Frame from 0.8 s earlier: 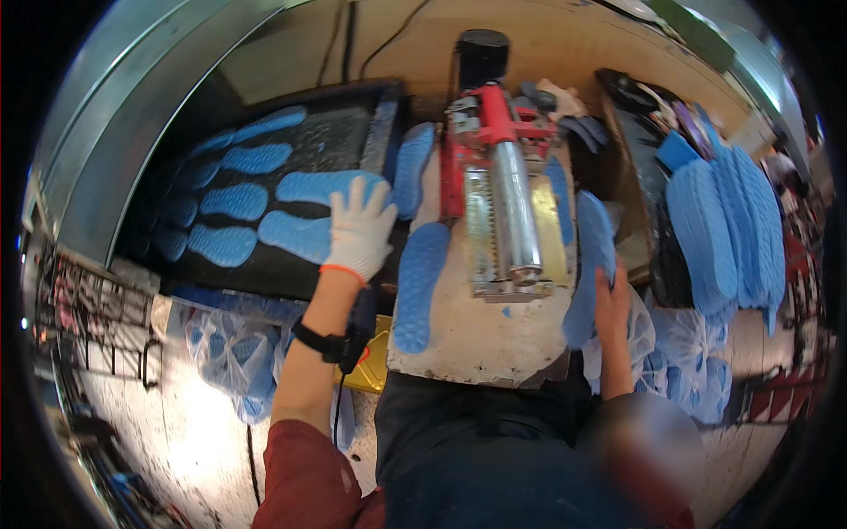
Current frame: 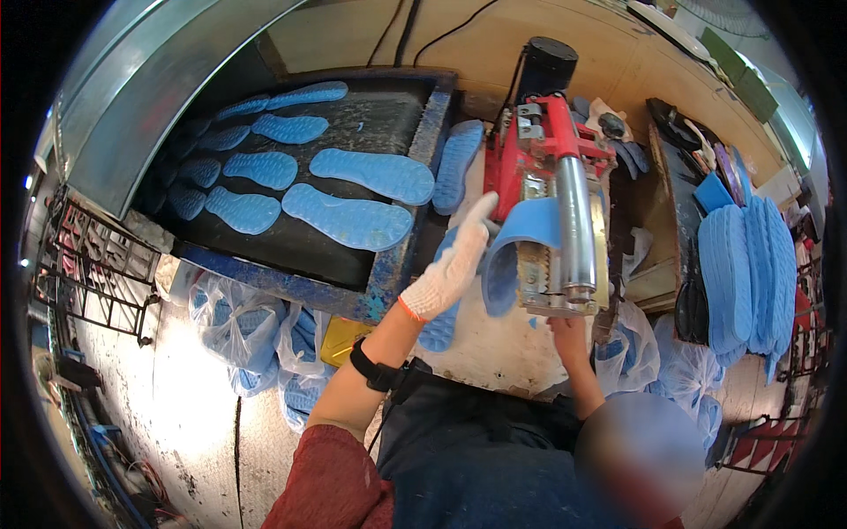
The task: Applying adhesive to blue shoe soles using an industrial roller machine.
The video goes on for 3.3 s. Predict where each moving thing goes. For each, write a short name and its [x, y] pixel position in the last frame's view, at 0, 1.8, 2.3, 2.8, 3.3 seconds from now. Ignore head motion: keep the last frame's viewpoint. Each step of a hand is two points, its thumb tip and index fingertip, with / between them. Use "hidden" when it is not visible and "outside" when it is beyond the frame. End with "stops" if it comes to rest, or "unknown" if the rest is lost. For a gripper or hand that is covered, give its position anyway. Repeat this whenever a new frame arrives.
blue shoe sole: [442, 315] [544, 225] [460, 290] [389, 91] [491, 137]
left hand: [475, 227]/[491, 202] [500, 205]/[494, 172] [413, 226]/[452, 228] [405, 95]/[373, 90] [400, 288]/[417, 289]
right hand: [549, 313]/[547, 307] [626, 285]/[627, 269] [553, 312]/[557, 295] [551, 322]/[554, 304] [604, 364]/[610, 348]

